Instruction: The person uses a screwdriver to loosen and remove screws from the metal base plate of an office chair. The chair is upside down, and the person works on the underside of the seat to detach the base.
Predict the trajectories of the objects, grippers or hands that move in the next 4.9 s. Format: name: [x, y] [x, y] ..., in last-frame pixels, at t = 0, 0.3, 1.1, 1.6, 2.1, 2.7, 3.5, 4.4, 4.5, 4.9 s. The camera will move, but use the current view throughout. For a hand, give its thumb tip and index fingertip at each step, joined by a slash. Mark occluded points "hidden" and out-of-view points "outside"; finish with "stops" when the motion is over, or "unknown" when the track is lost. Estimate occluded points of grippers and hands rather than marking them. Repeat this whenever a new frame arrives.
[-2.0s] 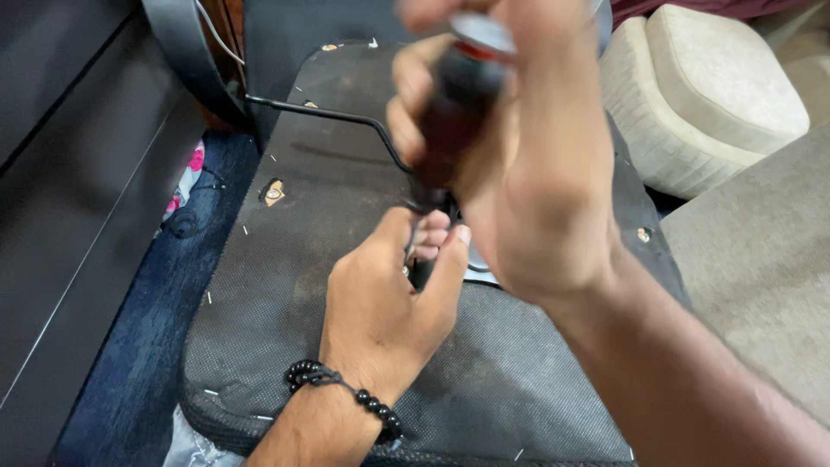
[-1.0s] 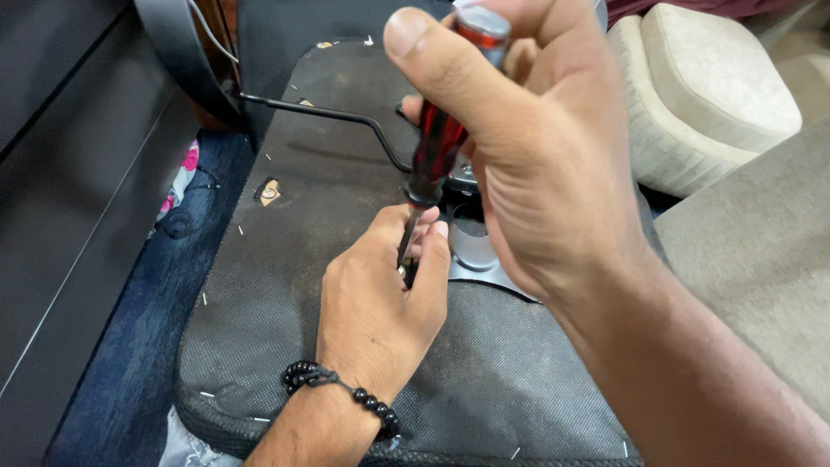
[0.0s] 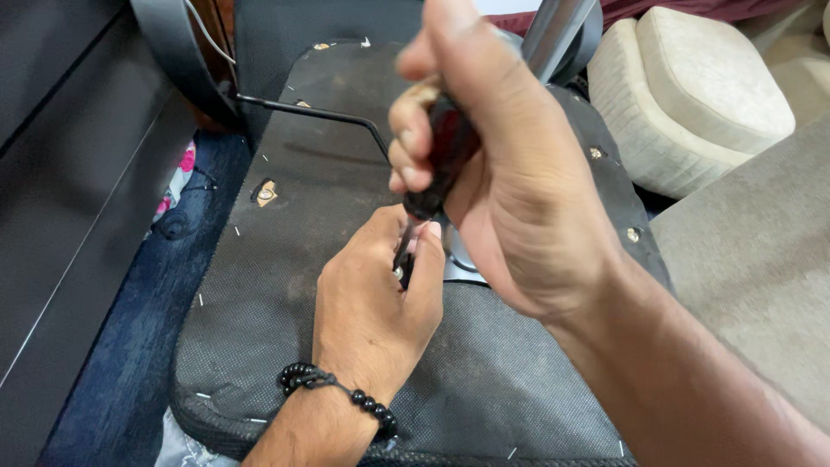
red and black screwdriver: [445, 156] [434, 148] [455, 139] [429, 147] [476, 160] [474, 171] [485, 150] [468, 179] [474, 184] [459, 156]
left hand: [433, 228]/[418, 223] [434, 232]/[421, 223] [432, 224]/[421, 222] [429, 226]/[417, 237] [431, 227]/[428, 222] [433, 232]/[425, 240] [435, 230]/[426, 214] [436, 231]/[418, 250] [440, 232]/[421, 245] [431, 225]/[429, 211]
right hand: [460, 4]/[418, 83] [491, 13]/[409, 58] [553, 11]/[429, 55] [469, 36]/[430, 72] [602, 37]/[474, 118] [583, 42]/[490, 173] [584, 33]/[513, 88] [568, 114]/[488, 174] [590, 101]/[500, 179] [583, 28]/[521, 123]

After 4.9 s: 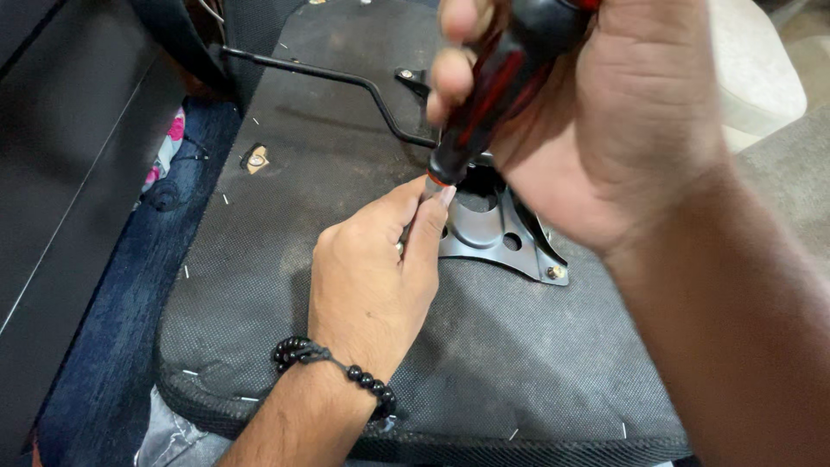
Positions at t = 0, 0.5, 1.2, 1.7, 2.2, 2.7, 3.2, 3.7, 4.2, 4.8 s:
red and black screwdriver: [480, 114] [502, 134] [463, 96] [450, 111] [410, 111] [459, 129] [417, 103] [444, 110] [444, 109] [471, 104]
small metal screw: [399, 248] hidden hidden hidden hidden [392, 253] [396, 254] [431, 258] [421, 264] [397, 254]
left hand: [443, 195]/[439, 179] [448, 207]/[441, 190] [431, 194]/[424, 184] [439, 192]/[415, 221] [423, 188]/[409, 212] [433, 206]/[415, 214] [438, 197]/[419, 184] [431, 195]/[416, 204] [441, 201]/[424, 203] [431, 201]/[418, 196]
right hand: outside/[558, 73] outside/[611, 58] outside outside/[410, 38] [345, 28]/outside [388, 11]/[431, 50] outside outside/[445, 19] [531, 24]/[455, 32] outside/[512, 22]

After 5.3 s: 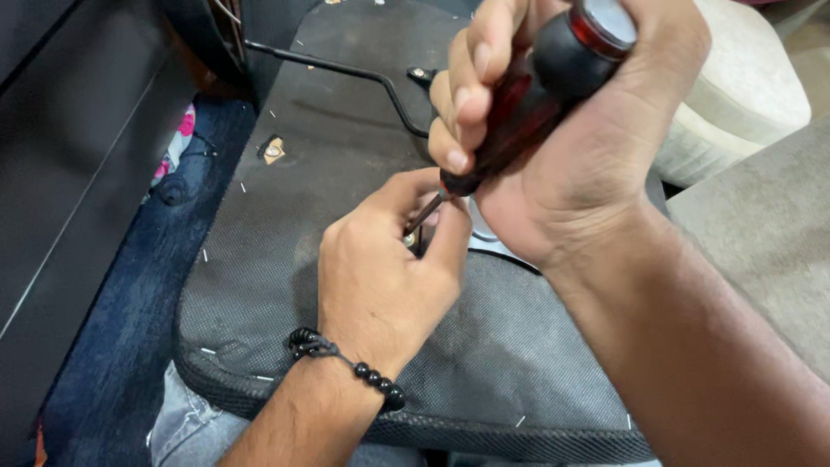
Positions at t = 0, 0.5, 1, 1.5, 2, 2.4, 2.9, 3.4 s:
red and black screwdriver: [508, 127] [503, 107] [376, 120] [410, 136] [507, 104] [527, 118] [505, 111] [514, 106]
small metal screw: [409, 240] [405, 238] [400, 234] [391, 228] hidden hidden hidden hidden
left hand: [451, 200]/[445, 177] [467, 184]/[445, 181] [428, 171]/[403, 182] [440, 197]/[411, 180] [481, 204]/[455, 204] [479, 198]/[465, 185] [465, 175]/[455, 175] [457, 191]/[452, 179]
right hand: outside/[516, 99] [670, 15]/[544, 67] [442, 8]/[418, 49] outside/[405, 87] outside/[543, 53] outside/[602, 68] [569, 3]/[538, 38] outside/[598, 39]

